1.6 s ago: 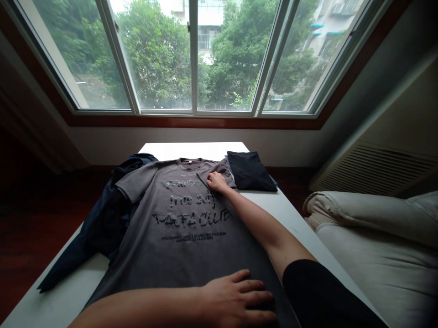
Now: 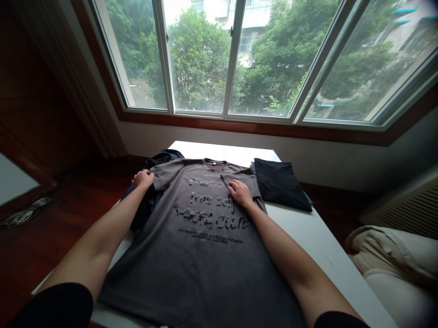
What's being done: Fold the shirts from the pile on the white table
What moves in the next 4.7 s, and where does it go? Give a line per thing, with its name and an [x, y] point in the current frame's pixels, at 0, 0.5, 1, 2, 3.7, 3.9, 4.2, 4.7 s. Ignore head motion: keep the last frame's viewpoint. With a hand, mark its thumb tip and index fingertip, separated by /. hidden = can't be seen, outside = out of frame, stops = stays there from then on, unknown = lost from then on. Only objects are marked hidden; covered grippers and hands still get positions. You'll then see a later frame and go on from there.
gray printed T-shirt: [209, 223] [209, 223] [209, 223] [209, 223] [194, 224] [185, 222] [187, 221] [189, 222]
left hand: [153, 174]/[151, 174] [155, 148]/[155, 148] [201, 181]/[203, 176] [193, 171]/[186, 166] [216, 316]/[229, 311] outside/[201, 324] [204, 314]/[209, 306] [224, 305]/[245, 303]
right hand: [228, 187]/[229, 183] [230, 187]/[229, 184] [230, 187]/[229, 185] [236, 176]/[241, 171] unknown

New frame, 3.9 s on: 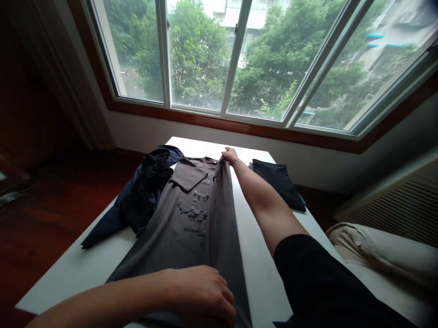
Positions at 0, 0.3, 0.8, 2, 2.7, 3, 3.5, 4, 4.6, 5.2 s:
gray printed T-shirt: [197, 223] [194, 221] [194, 221] [208, 221] [214, 219] [214, 219] [213, 219] [213, 215] [217, 219] [224, 216]
left hand: outside/[224, 327] [226, 316]/[228, 307] [240, 304]/[260, 302] outside/[271, 325] [247, 296]/[260, 278] [190, 221]/[196, 211] [175, 236]/[181, 227] [188, 247]/[193, 239] [195, 255]/[191, 249] [227, 276]/[225, 271]

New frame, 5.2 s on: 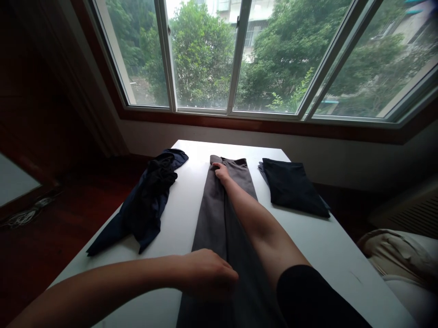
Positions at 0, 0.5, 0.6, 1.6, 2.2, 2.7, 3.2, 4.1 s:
gray printed T-shirt: [224, 228] [224, 225] [226, 222] [224, 223] [224, 219] [225, 218] [225, 219] [228, 229]
left hand: [227, 302]/[224, 295] [228, 250]/[235, 252] [229, 248]/[236, 246] [246, 294]/[257, 266] [248, 292]/[258, 265] [251, 305]/[261, 275] [250, 306]/[262, 275] outside

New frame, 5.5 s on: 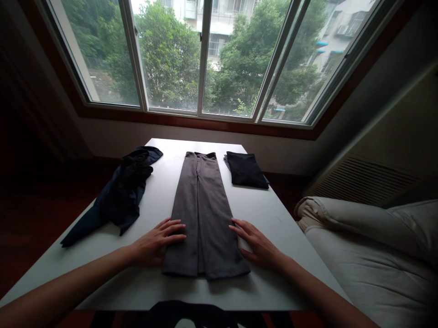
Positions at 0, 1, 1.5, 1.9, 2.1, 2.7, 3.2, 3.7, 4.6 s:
gray printed T-shirt: [202, 208] [202, 213] [211, 238] [197, 209] [196, 217] stops
left hand: [170, 258]/[187, 239] [172, 278]/[192, 278] unknown
right hand: [242, 249]/[230, 230] [248, 278]/[231, 270] [273, 224]/[247, 218] [215, 170]/[214, 173] [218, 177]/[218, 175] [198, 193]/[201, 182] [207, 189]/[210, 180] [197, 200]/[199, 189] [200, 187]/[201, 180]

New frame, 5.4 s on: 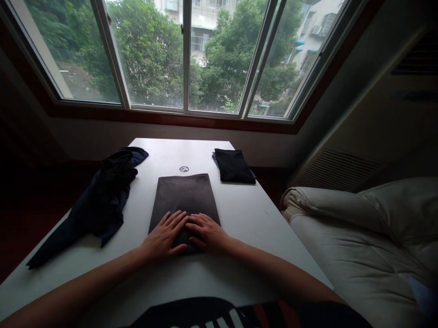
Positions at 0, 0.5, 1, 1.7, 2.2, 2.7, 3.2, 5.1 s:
gray printed T-shirt: [185, 208] [182, 219] [182, 218] [182, 206] [228, 220] [249, 124] [235, 160] [230, 163]
black T-shirt: [114, 182] [114, 182] [114, 182] [114, 182] [114, 182] [114, 182] [114, 182] [211, 226]
left hand: [187, 248]/[192, 218] [156, 261]/[172, 238] [152, 241]/[167, 234] [143, 204]/[152, 203] [186, 130]/[184, 141] [227, 121]/[224, 124] [221, 192]/[223, 193] [167, 194]/[167, 191]
right hand: [190, 241]/[184, 226] [218, 256]/[206, 237] [213, 249]/[208, 233] [230, 205]/[224, 200] [273, 141]/[270, 139] [275, 129]/[275, 127] [247, 171]/[245, 169] [207, 189]/[208, 188]

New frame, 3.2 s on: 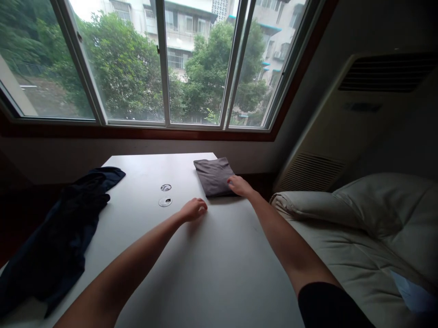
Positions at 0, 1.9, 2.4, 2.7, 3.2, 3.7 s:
gray printed T-shirt: [216, 176] [208, 183] stops
black T-shirt: [74, 210] [196, 256] [189, 259] [183, 266] [169, 282] [196, 244]
left hand: [204, 211]/[207, 212] [141, 222]/[142, 218] [135, 215]/[138, 214] unknown
right hand: [230, 185]/[228, 182] [189, 209]/[190, 208] [168, 224]/[161, 219] [166, 221]/[160, 213] [173, 215]/[173, 214] [201, 179]/[205, 183]

